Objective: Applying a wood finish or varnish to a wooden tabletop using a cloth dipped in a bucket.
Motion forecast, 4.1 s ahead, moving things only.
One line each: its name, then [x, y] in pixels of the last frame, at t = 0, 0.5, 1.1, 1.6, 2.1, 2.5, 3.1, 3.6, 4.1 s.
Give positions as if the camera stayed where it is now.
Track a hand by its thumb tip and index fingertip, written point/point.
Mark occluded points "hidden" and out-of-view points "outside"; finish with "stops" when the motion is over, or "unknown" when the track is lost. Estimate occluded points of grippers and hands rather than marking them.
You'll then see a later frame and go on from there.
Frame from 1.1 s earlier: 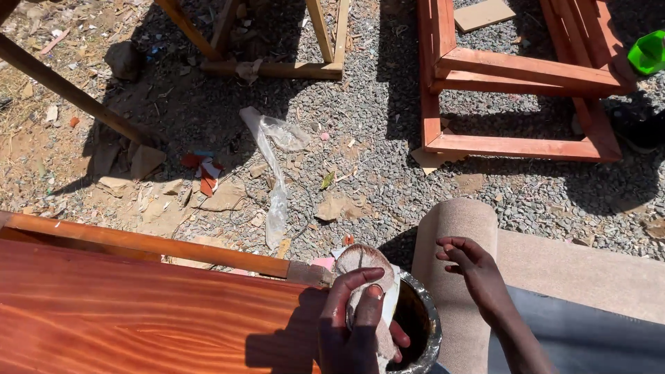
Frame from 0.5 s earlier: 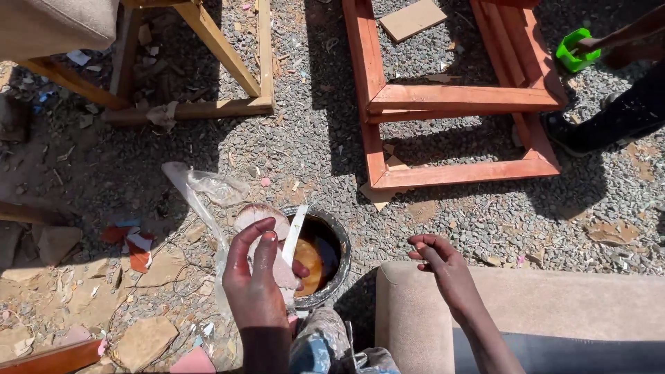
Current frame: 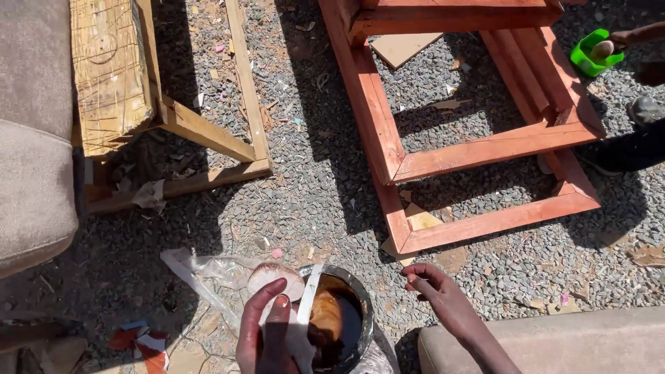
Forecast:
black bucket with white handle: [330, 319] [280, 35] outside outside outside outside outside outside outside
stained white cloth pad: [276, 296] [231, 21] outside outside outside outside outside outside outside
left hand: [282, 300]/[285, 283] [237, 12]/[238, 12] outside outside outside outside outside outside outside
right hand: [412, 275]/[404, 271] [397, 74]/[391, 81] outside outside outside outside outside outside outside

